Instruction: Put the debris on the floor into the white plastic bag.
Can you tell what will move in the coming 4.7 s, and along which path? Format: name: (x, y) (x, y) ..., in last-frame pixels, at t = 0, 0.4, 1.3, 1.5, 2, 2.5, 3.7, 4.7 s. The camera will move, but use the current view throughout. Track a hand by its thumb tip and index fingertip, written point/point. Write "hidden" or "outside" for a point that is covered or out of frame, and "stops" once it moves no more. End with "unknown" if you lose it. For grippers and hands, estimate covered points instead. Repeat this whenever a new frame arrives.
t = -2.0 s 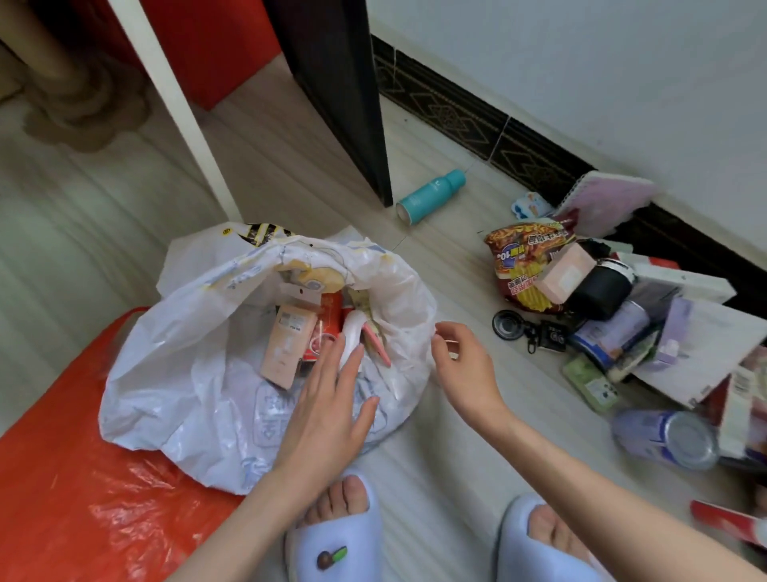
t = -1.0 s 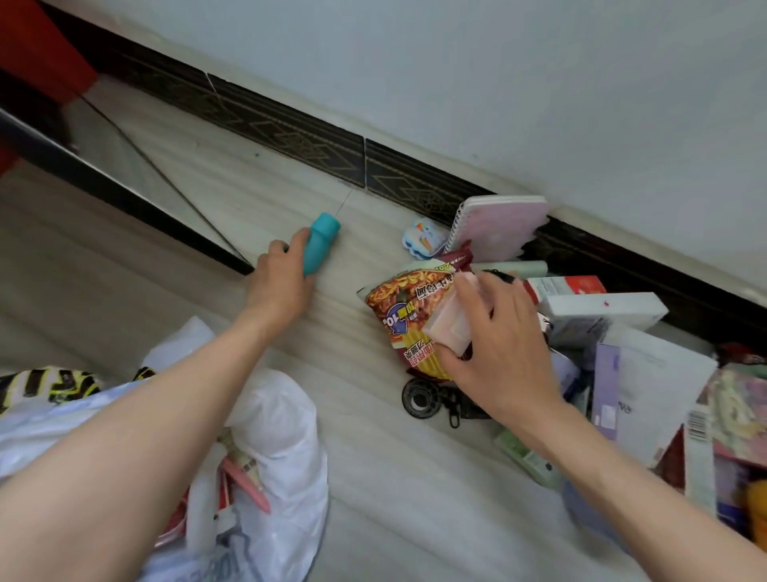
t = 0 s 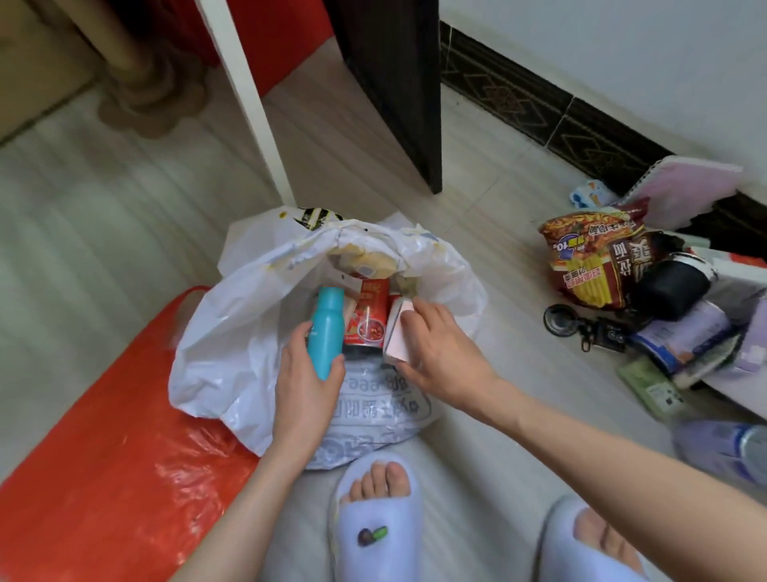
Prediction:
teal bottle: (326, 332) (315, 314) (290, 324) (290, 324) (290, 324) (290, 324) hidden hidden
small pale pink box: (400, 330) (400, 302) (404, 292) stops
instant noodle packet: (597, 256) (597, 256) (597, 256) (598, 257) (590, 265) (424, 343) (285, 337) (285, 337)
black cup with silver rim: (675, 284) (675, 284) (680, 283) (669, 279) (662, 285) (525, 344) (311, 304) (324, 303)
white plastic bag: (324, 336) (324, 336) (324, 336) (324, 336) (324, 336) (324, 336) (353, 340) (305, 335)
left hand: (338, 357)/(313, 321) (326, 353)/(299, 312) (572, 280)/(572, 226) (596, 247)/(582, 200) (588, 219)/(585, 219) (379, 314)/(391, 318) (200, 261)/(200, 258) (506, 346)/(513, 297)
right hand: (402, 366)/(413, 323) (414, 353)/(402, 317) (656, 309)/(715, 244) (652, 295)/(703, 237) (652, 307)/(696, 245) (520, 374)/(522, 293) (318, 338)/(308, 298) (643, 344)/(660, 287)

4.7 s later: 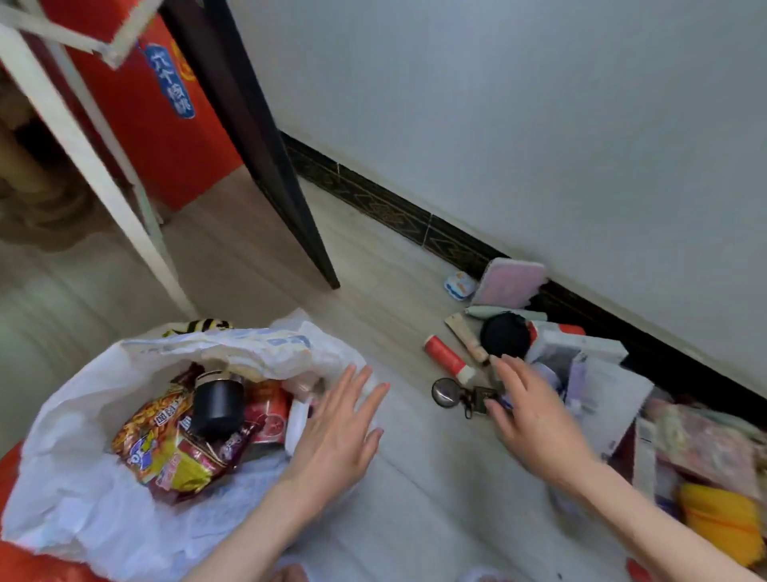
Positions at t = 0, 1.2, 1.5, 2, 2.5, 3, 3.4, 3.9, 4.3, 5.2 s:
red tube with white cap: (448, 359) (432, 383) (321, 435) (265, 471) (272, 458) stops
purple and green box: (576, 382) (572, 379) (430, 413) (309, 434) (317, 442) stops
round black keychain: (451, 394) (451, 394) (451, 394) (451, 394) (451, 394) (451, 394) (455, 399) (438, 422) (362, 406) (277, 397)
lavender drink can: (588, 492) (588, 492) (588, 492) (588, 492) (588, 492) (589, 489) (589, 487) (589, 504) (535, 498) (285, 351)
left hand: (378, 428)/(382, 382) (438, 396)/(427, 377) (335, 452)/(320, 430) (262, 489)/(252, 455) (282, 503)/(277, 457) (439, 458)/(438, 417) (458, 431)/(468, 383) (447, 434)/(444, 407) (386, 425)/(379, 387) (222, 351)/(227, 314)
right hand: (490, 411)/(493, 362) (575, 385)/(578, 371) (436, 422)/(439, 412) (318, 461)/(317, 447) (345, 444)/(351, 425) (551, 477)/(556, 450) (576, 497)/(610, 462) (579, 514)/(609, 478) (532, 521)/(545, 452) (276, 370)/(277, 317)

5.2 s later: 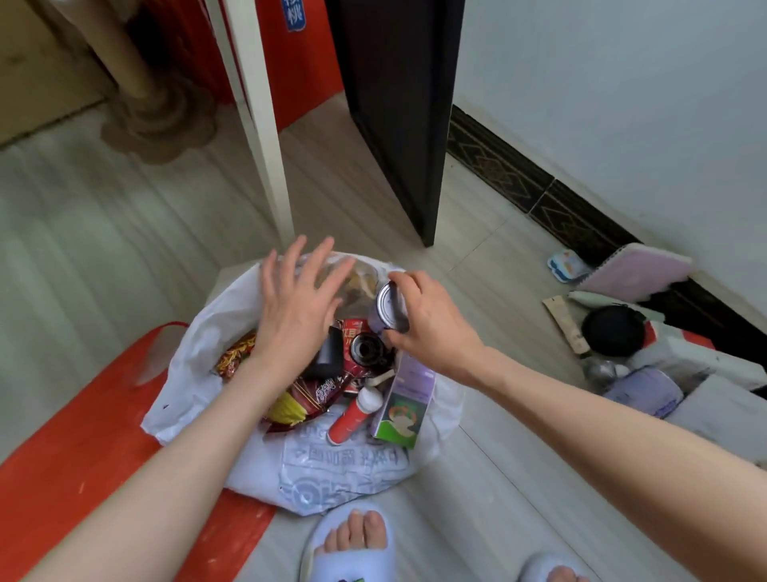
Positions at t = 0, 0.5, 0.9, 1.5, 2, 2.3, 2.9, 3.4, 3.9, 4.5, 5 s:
lavender drink can: (391, 308) (367, 295) (375, 296) (386, 294) stops
lavender drink can: (644, 395) (644, 395) (644, 395) (644, 395) (644, 395) (644, 395) (650, 400) (479, 386) (290, 342) (295, 348) (285, 347)
flat white box: (723, 418) (723, 418) (723, 418) (723, 418) (723, 418) (712, 435) (741, 451) (558, 390) (371, 332) (355, 321) (357, 316)
white plastic bag: (309, 384) (327, 375) (321, 385) (315, 355) stops
left hand: (331, 297)/(341, 259) (343, 218)/(346, 213) (357, 253)/(359, 250) (447, 346)/(448, 304) (633, 466)/(631, 415) (624, 427)/(636, 376) (658, 430)/(634, 366) (500, 414)/(465, 356) (310, 365)/(269, 323) (305, 395)/(282, 347) (564, 406)/(556, 334)
right hand: (385, 327)/(390, 271) (366, 323)/(369, 272) (390, 323)/(375, 283) (494, 358)/(491, 309) outside (756, 450)/outside outside (601, 404)/(597, 381) (392, 330)/(405, 314) (374, 373)/(383, 325) (696, 409)/(709, 338)

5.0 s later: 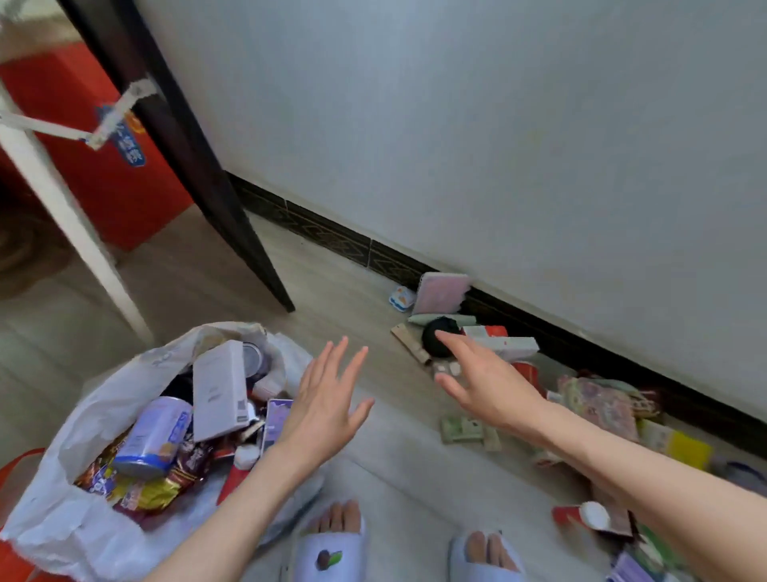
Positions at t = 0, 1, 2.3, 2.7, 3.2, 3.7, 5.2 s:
small light green pack: (461, 430) (468, 428) (187, 411) (203, 403) stops
red and white medicine box with teal stripe: hidden (558, 425) (275, 390) (262, 395) (269, 397) stops
left hand: (369, 398)/(360, 349) (462, 436)/(460, 413) (189, 431)/(172, 411) (211, 427)/(197, 413) (249, 422)/(233, 379) (469, 360)/(452, 309) (533, 410)/(503, 379)
right hand: (433, 370)/(434, 324) (560, 441)/(568, 438) (293, 396)/(302, 391) (282, 403)/(280, 392) (294, 412)/(314, 375) (556, 343)/(560, 292) (589, 456)/(627, 437)

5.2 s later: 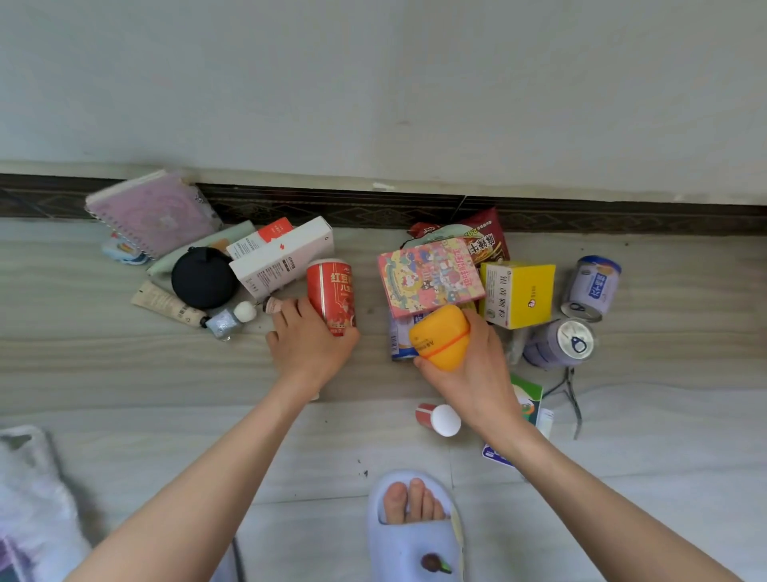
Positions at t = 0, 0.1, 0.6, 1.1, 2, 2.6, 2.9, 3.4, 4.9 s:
red can: (331, 294) (333, 293) (328, 298) (322, 304) (325, 304) outside outside outside outside
rounded yellow container: (440, 337) (440, 337) (442, 341) (438, 345) (425, 344) (43, 448) outside outside outside
left hand: (351, 321)/(306, 297) (357, 317)/(308, 298) (351, 321)/(293, 312) (346, 325)/(301, 345) (336, 321)/(301, 312) outside outside outside outside
right hand: (416, 358)/(456, 306) (415, 357)/(456, 308) (418, 360)/(462, 305) (413, 364)/(458, 309) (398, 363)/(442, 310) outside/(1, 400) outside outside outside

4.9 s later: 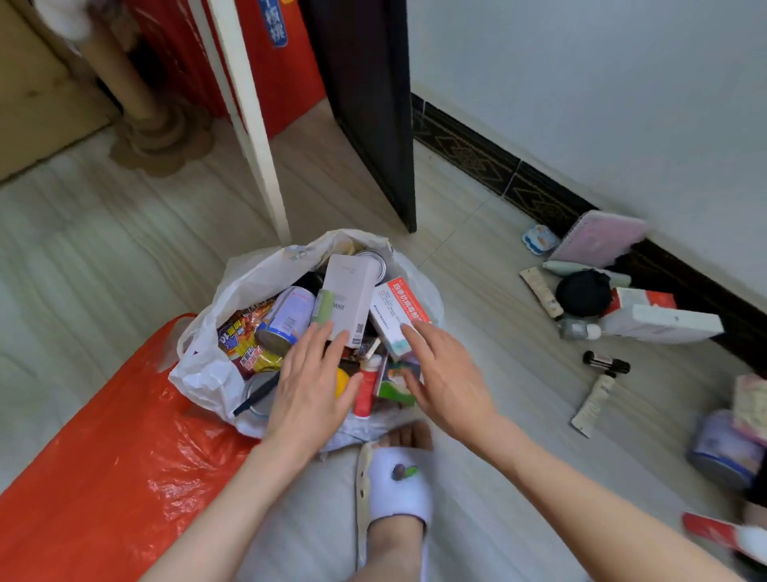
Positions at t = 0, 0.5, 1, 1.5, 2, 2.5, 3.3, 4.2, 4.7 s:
beige cream tube: (542, 293) (542, 293) (543, 297) (514, 332) (337, 312) (311, 275) (314, 284) stops
small dark bottle with pink label: (606, 364) (606, 364) (596, 358) (571, 363) (406, 340) (354, 296) (352, 276) stops
small clear bottle with white ball cap: (580, 330) (580, 330) (580, 330) (580, 330) (580, 330) (580, 330) (580, 330) (587, 333) (554, 360)
pale cream tube with black cap: (593, 404) (593, 404) (593, 404) (593, 404) (593, 404) (593, 404) (593, 404) (610, 387) (622, 406)
left hand: (357, 372)/(341, 338) (509, 335)/(508, 321) (537, 301)/(547, 300) (519, 338)/(518, 321) (344, 323)/(335, 305) (319, 288)/(318, 273) (373, 300)/(354, 257) (576, 347)/(579, 321) (555, 365)/(546, 351)
right hand: (406, 366)/(406, 329) (612, 374)/(623, 356) (596, 363)/(602, 354) (566, 361)/(572, 353) (398, 337)/(402, 335) (360, 296)/(360, 283) (400, 284)/(401, 252) (602, 388)/(614, 391) (613, 395)/(619, 394)

